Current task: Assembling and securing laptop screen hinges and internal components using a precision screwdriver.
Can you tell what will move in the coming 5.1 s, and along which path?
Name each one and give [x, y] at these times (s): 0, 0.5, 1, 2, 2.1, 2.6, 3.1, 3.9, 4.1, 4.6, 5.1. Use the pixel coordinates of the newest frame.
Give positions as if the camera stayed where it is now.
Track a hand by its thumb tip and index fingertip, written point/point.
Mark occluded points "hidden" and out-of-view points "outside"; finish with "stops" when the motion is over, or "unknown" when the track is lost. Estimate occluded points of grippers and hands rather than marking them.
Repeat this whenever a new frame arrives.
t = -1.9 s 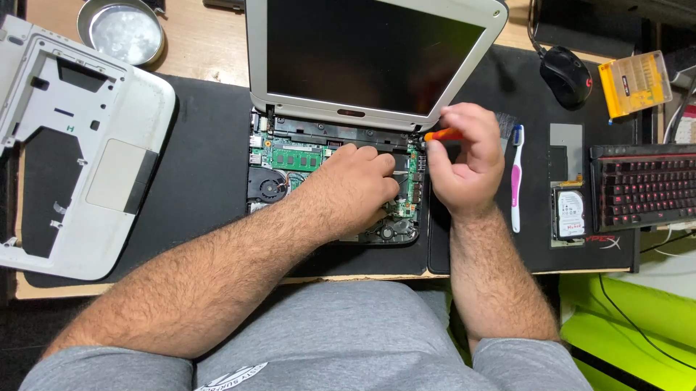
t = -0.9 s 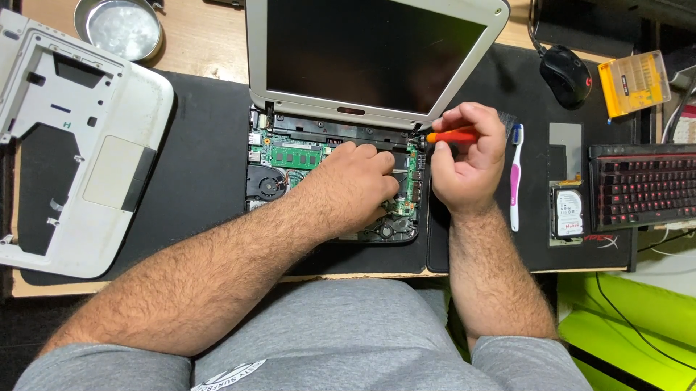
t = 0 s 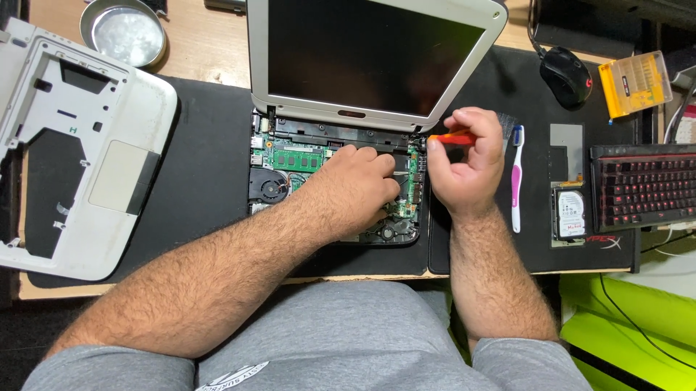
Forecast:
orange-handled screwdriver: [444, 139] [447, 141] [437, 160] [443, 163] stops
left hand: [378, 213]/[386, 192] [378, 213]/[386, 191] [391, 173]/[384, 166] [378, 213]/[377, 198] [375, 211]/[372, 198] [371, 201]/[368, 196] [375, 214]/[380, 192] [378, 213]/[389, 199] [382, 218]/[389, 203] stops
right hand: [431, 135]/[456, 114] [446, 137]/[469, 120] [437, 162]/[470, 150] [420, 155]/[420, 141] [420, 154]/[419, 138] [417, 148]/[417, 138] [416, 150]/[418, 140] [450, 136]/[442, 126] [457, 137]/[457, 128] [478, 146]/[448, 133] [495, 143]/[448, 130]

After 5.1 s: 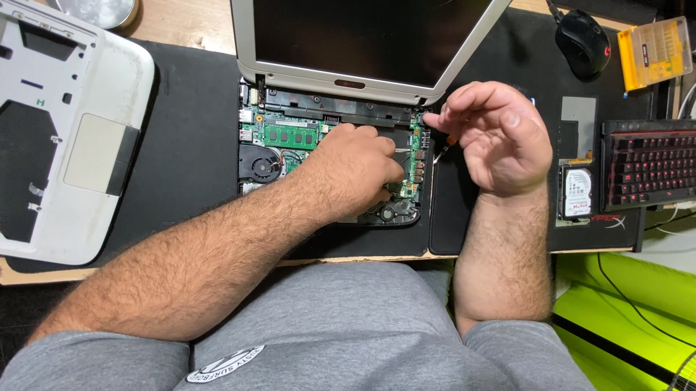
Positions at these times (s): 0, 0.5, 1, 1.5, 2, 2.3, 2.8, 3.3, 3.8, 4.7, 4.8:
narrow green circuit board: [416, 157] [416, 157] [414, 154] [414, 154] [413, 154] [412, 155] [416, 134] [410, 170] [410, 171] [429, 161] [431, 167]
left hand: [383, 198]/[391, 180] [383, 197]/[390, 179] [384, 196]/[389, 175] [392, 196]/[391, 178] [393, 192]/[390, 178] [394, 192]/[388, 179] [393, 192]/[388, 177] [392, 195]/[388, 178] [395, 194]/[390, 178] [397, 191]/[392, 180] [388, 172]/[388, 169]
right hand: [509, 118]/[457, 103] [425, 128]/[423, 114] [422, 126]/[423, 114] [420, 124]/[420, 112] [420, 123]/[419, 111] [417, 124]/[420, 112] [409, 133]/[417, 116] [410, 130]/[414, 118] [410, 125]/[414, 118] [422, 162]/[431, 120] [419, 176]/[427, 146]

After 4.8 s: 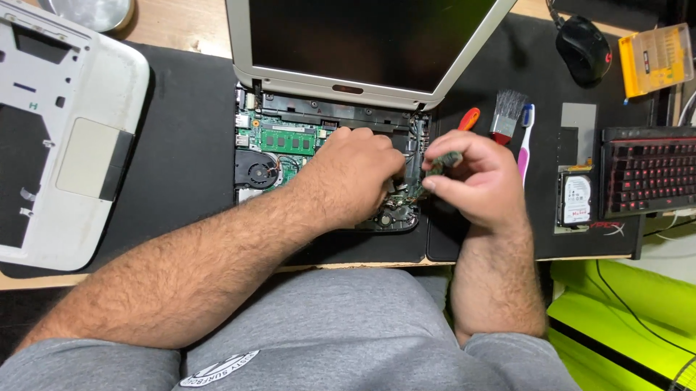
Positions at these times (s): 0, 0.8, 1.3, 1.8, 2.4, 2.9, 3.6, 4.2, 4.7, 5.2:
narrow green circuit board: [431, 174] [435, 210] [436, 213] [437, 218] stops
left hand: [387, 178]/[387, 174] [397, 195]/[392, 194] [395, 202]/[383, 199] [391, 195]/[377, 207] [394, 195]/[379, 203] [370, 196]/[376, 209] [376, 199]/[374, 211] [378, 198]/[375, 210] [379, 199]/[375, 210] [397, 199]/[383, 202]
right hand: [419, 182]/[426, 153] [413, 210]/[413, 199] [406, 206]/[406, 198] stops

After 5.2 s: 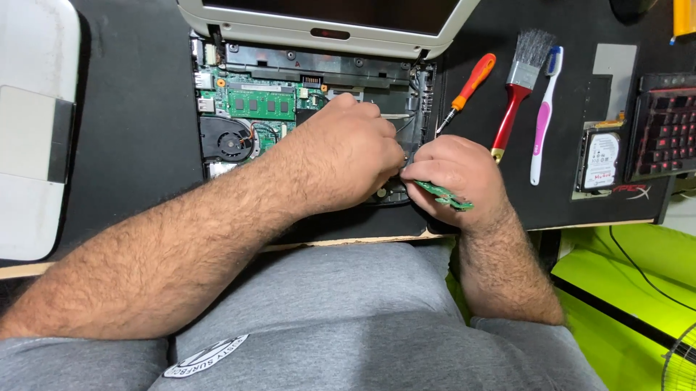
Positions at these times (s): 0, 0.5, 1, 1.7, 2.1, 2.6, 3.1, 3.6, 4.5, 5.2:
narrow green circuit board: [440, 194] [441, 191] [442, 190] [437, 199] [438, 197] [441, 190] [440, 195] [432, 214] [439, 191] [425, 123]
left hand: [394, 170]/[378, 174] [393, 174]/[379, 170] [389, 171]/[379, 169] [392, 167]/[382, 166] [373, 162]/[380, 167] [369, 165]/[379, 170] [387, 174]/[375, 168] [390, 176]/[378, 169] [391, 175]/[378, 169] [372, 152]/[382, 153]
right hand: [405, 176]/[403, 175] [406, 175]/[402, 172] [407, 175]/[404, 172] [403, 177]/[402, 175] [404, 175]/[402, 174] [403, 173]/[399, 173] [403, 176]/[400, 173] [402, 188]/[400, 178] [401, 172]/[400, 173] [410, 161]/[414, 144]

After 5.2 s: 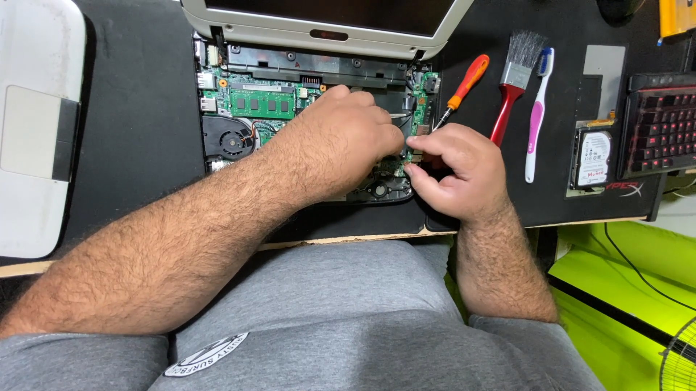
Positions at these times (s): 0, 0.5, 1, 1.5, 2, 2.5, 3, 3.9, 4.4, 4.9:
left hand: [371, 150]/[381, 152] [381, 165]/[374, 157] [383, 156]/[371, 162] [380, 180]/[373, 150] [378, 147]/[374, 150] [380, 171]/[380, 144] [369, 149]/[379, 145] [371, 153]/[375, 144] [372, 160]/[374, 147] [376, 173]/[376, 149]

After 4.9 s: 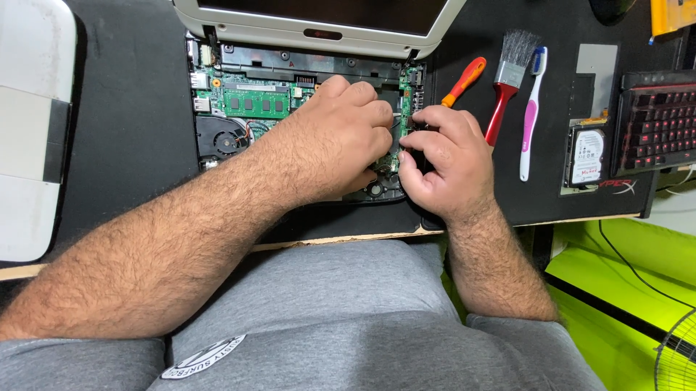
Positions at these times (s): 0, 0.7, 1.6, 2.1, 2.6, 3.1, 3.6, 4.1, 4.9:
narrow green circuit board: [407, 115] [408, 116] [409, 118] [408, 116] [405, 120] [404, 121] [404, 120] [403, 119] [400, 130]
left hand: [371, 172]/[371, 148] [370, 175]/[371, 149] [373, 165]/[366, 148] [374, 148]/[366, 155] [366, 143]/[371, 147] [370, 149]/[370, 149] [362, 147]/[367, 151] [363, 147]/[368, 150] [369, 146]/[372, 149]
right hand: [406, 148]/[404, 141] [407, 147]/[406, 140] [424, 143]/[427, 144] [425, 139]/[414, 140] [404, 137]/[401, 107] [408, 103]/[410, 87] [415, 66]/[415, 70] [420, 64]/[419, 70] [419, 68]/[421, 77]

